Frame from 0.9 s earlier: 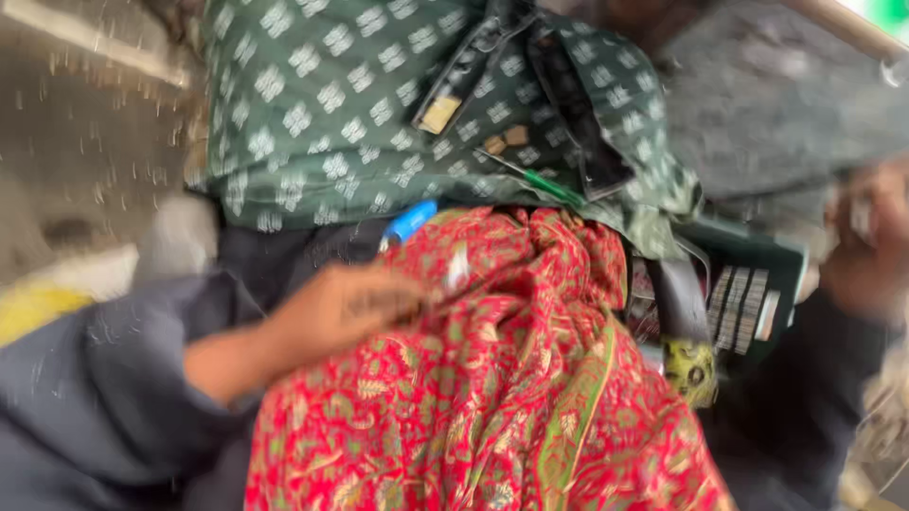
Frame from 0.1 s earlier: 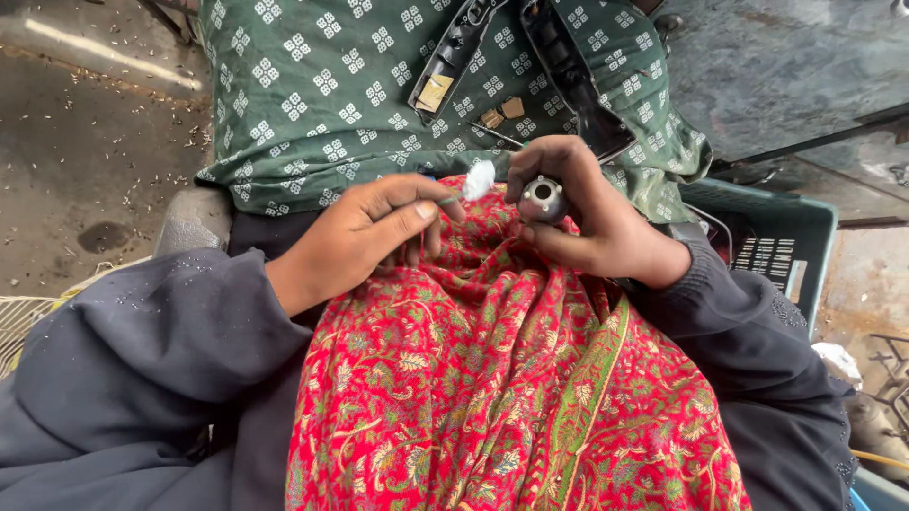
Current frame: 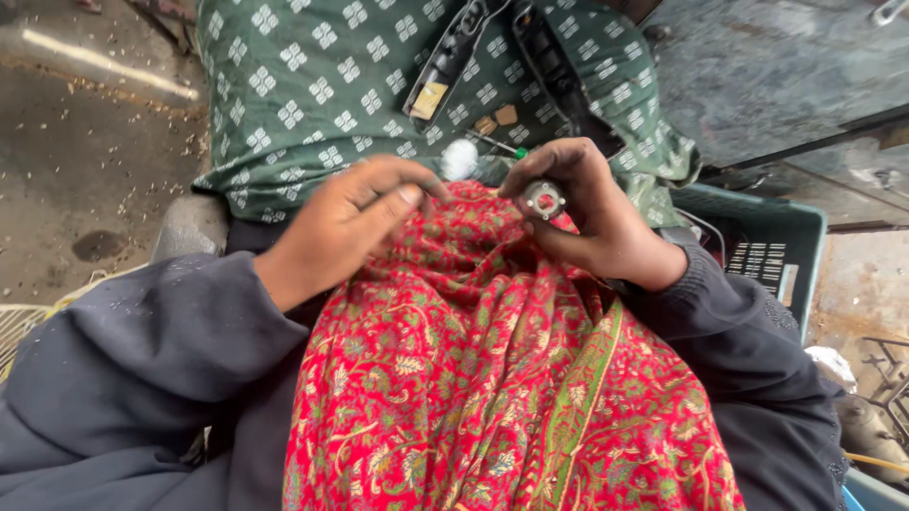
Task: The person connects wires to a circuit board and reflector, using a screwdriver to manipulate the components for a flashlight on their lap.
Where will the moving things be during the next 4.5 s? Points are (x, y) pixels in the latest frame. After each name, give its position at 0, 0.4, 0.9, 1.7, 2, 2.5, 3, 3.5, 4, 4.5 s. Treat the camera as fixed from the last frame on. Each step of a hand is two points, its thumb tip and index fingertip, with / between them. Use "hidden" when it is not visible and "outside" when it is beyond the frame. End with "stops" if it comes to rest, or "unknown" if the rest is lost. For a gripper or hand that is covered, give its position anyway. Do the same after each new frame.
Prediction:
small silver flashlight reflector: (543, 200) (606, 147) (663, 104) hidden hidden (575, 28) (541, 82) hidden hidden hidden
blue battery: (393, 198) (392, 193) (398, 189) (336, 135) (388, 75) (479, 98) (499, 124) (328, 102) (347, 77) (368, 49)
black flashlight casing half with yellow patch: (446, 62) (446, 62) (446, 62) (446, 62) (446, 62) (550, 68) (540, 77) outside hidden hidden
plain black flashlight casing half: (558, 77) (558, 77) (558, 77) (558, 77) (542, 49) outside outside outside hidden hidden
small white component: (459, 159) (420, 177) (418, 176) (326, 93) (389, 48) (443, 74) (504, 103) (321, 59) hidden hidden
left hand: (411, 198)/(438, 198) (407, 205)/(401, 178) (391, 200)/(390, 174) (364, 136)/(371, 128) (411, 96)/(392, 66) (488, 120)/(478, 78) (518, 133)/(522, 83) (354, 95)/(367, 74) unknown
right hand: (528, 227)/(527, 169) (598, 180)/(587, 126) (723, 72)/(650, 94) (466, 93)/(430, 51) (539, 109)/(543, 44) (548, 54)/outside (524, 87)/(527, 51) outside outside outside

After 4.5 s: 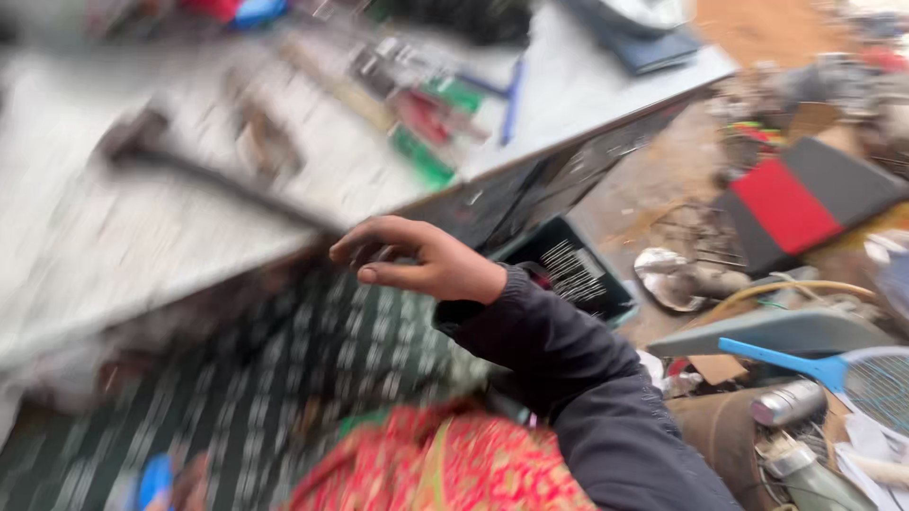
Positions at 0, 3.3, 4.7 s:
left hand: (177, 469)/(191, 435) outside (173, 472)/(178, 454)
right hand: (365, 275)/(339, 248) (274, 401)/(273, 388) (477, 336)/(475, 319)

